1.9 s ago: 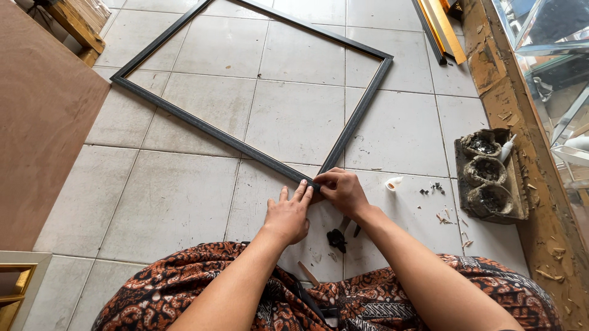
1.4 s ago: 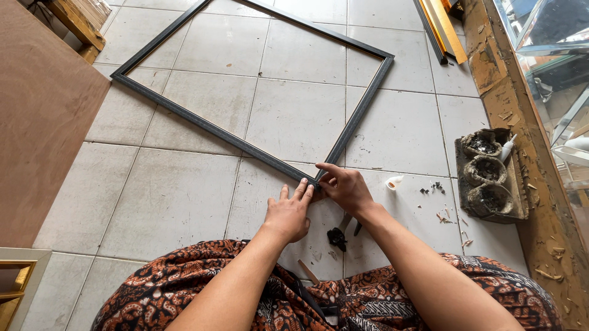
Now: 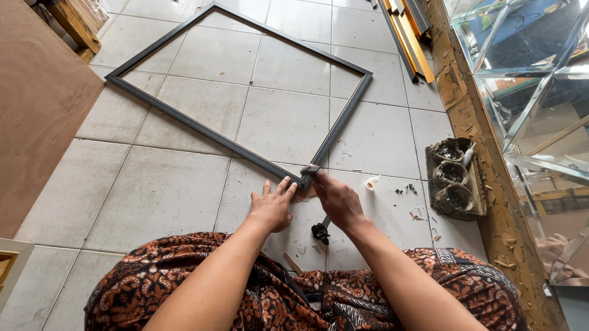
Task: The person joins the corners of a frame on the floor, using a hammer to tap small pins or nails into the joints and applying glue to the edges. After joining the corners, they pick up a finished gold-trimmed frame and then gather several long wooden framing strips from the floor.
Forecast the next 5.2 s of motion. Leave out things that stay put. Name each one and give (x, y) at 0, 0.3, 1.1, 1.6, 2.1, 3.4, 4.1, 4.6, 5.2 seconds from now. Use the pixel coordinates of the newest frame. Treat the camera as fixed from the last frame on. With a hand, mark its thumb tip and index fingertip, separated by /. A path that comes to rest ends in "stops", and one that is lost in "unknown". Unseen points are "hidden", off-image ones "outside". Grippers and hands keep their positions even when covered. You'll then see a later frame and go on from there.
small hammer with wooden handle: (329, 192) (327, 192) (328, 190) (336, 203) (338, 203) (351, 226) stops
right hand: (316, 183)/(316, 173) (315, 183)/(312, 170) (314, 183)/(312, 168) (312, 185)/(311, 174) (310, 186)/(309, 175) (328, 211)/(326, 209) (313, 173)/(310, 169) (307, 182)/(305, 177) (303, 183)/(302, 170)

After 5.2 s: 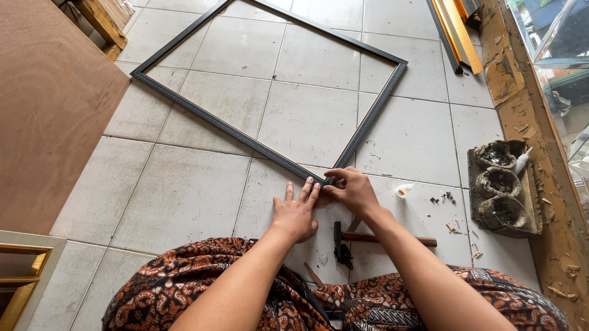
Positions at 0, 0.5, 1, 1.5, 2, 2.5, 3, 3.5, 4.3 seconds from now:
small hammer with wooden handle: (376, 238) (376, 238) (376, 238) (376, 238) (369, 229) (374, 225) (362, 208) (355, 208) (354, 207)
left hand: (313, 223)/(317, 186) (313, 223)/(317, 187) (313, 223)/(317, 186) (316, 222)/(317, 188) (315, 221)/(316, 189) (318, 219)/(316, 190) (315, 220)/(318, 191) (313, 230)/(323, 196) (317, 231)/(326, 197)
right hand: (325, 187)/(325, 173) (330, 183)/(326, 178) (331, 184)/(328, 179) (344, 196)/(344, 188) (348, 227)/(349, 223) (337, 223)/(336, 216) (341, 191)/(341, 188) (335, 191)/(337, 191) (336, 193)/(336, 194)

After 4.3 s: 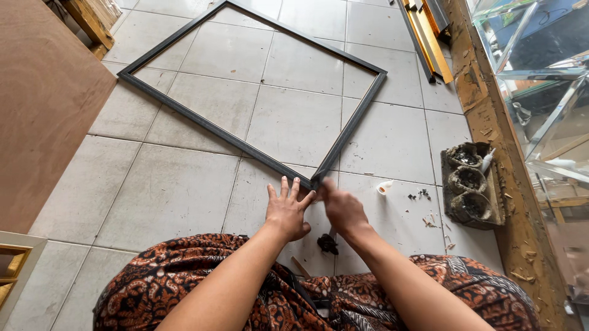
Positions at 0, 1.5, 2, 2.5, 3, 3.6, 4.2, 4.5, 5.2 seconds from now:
dark rectangular picture frame with gold-trimmed front: (260, 85) (260, 85) (241, 99) (257, 97) (274, 83) (253, 86) (248, 85) (250, 84) (257, 88)
small hammer with wooden handle: (340, 202) (358, 210) (368, 227) (371, 222) stops
small flat brown wood piece: (319, 194) (319, 194) (319, 194) (263, 221) (291, 181) (289, 186) (310, 187) (306, 191) (312, 190)
left hand: (305, 226)/(313, 195) (303, 216)/(312, 189) (284, 199)/(285, 178) (271, 192)/(285, 178) (249, 173)/(255, 155) (271, 180)/(285, 162) (263, 172)/(278, 167) (266, 177)/(280, 166) (286, 205)/(296, 180)
right hand: (323, 189)/(322, 191) (339, 203)/(339, 202) (341, 229)/(341, 218) (274, 240)/(266, 214) (303, 205)/(304, 192) (293, 218)/(294, 194) (295, 221)/(299, 198) (299, 215)/(302, 204) (309, 197)/(307, 192)

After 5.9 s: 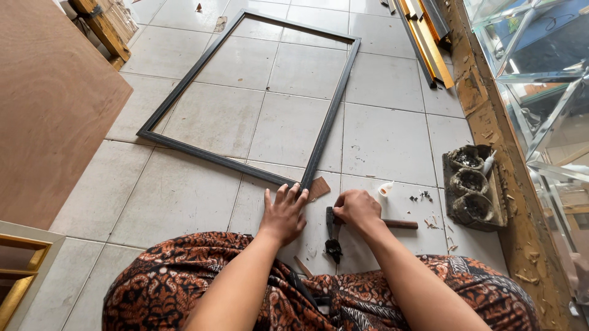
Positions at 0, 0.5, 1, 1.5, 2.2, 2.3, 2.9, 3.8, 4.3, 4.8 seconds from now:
small hammer with wooden handle: (377, 222) (377, 222) (377, 222) (377, 222) (377, 222) (377, 222) (377, 222) (342, 197) (339, 197) (331, 195)
right hand: (335, 209)/(336, 209) (305, 182)/(303, 178) (309, 183)/(302, 167) (307, 185)/(302, 166) (306, 184)/(300, 166) (307, 183)/(302, 166) (314, 179)/(315, 164) (327, 191)/(326, 185) (329, 194)/(325, 174) (320, 189)/(315, 168)

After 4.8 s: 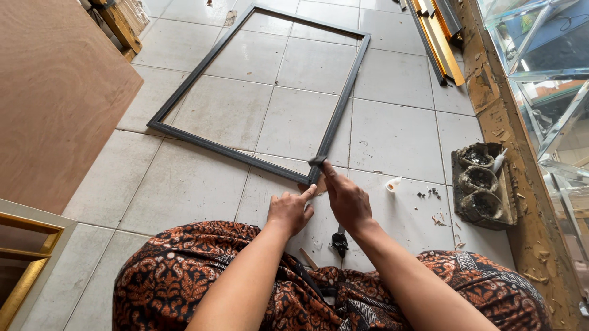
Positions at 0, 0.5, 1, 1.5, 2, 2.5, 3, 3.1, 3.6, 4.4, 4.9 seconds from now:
dark rectangular picture frame with gold-trimmed front: (270, 88) (270, 88) (270, 88) (270, 88) (270, 88) (270, 88) (272, 88) (272, 87) (271, 84) (220, 38) outside
small hammer with wooden handle: (339, 188) (345, 200) (343, 202) (339, 193) (341, 196) (343, 198) (370, 213) (365, 215) (358, 220) hidden hidden
left hand: (310, 208)/(316, 188) (309, 209)/(315, 191) (310, 208)/(316, 190) (312, 207)/(316, 191) (311, 205)/(316, 188) (311, 206)/(316, 189) (317, 177)/(312, 159) (320, 176)/(310, 155) (320, 174)/(306, 155) (170, 106)/(168, 77) unknown
right hand: (327, 181)/(323, 161) (322, 186)/(315, 170) (323, 193)/(316, 173) (323, 187)/(321, 165) (329, 188)/(323, 169) (329, 189)/(324, 172) (349, 222)/(348, 214) (344, 227)/(341, 217) (330, 175)/(329, 167) outside unknown

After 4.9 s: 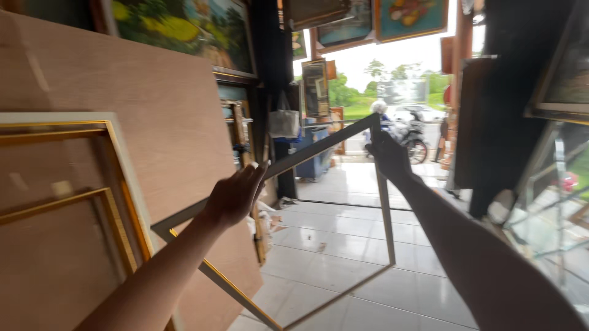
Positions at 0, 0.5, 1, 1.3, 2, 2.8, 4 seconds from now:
dark rectangular picture frame with gold-trimmed front: (299, 230) (137, 282) outside outside outside outside hidden
left hand: (262, 184)/(268, 170) (116, 153)/(118, 136) outside outside (189, 263)/(197, 239) (337, 263)/(336, 233) (367, 255)/(375, 237)
right hand: (358, 148)/(365, 144) (251, 152)/(261, 140) (105, 218)/(113, 208) (95, 229)/(120, 211) (232, 261)/(234, 247) (331, 237)/(341, 228) (418, 249)/(422, 250)

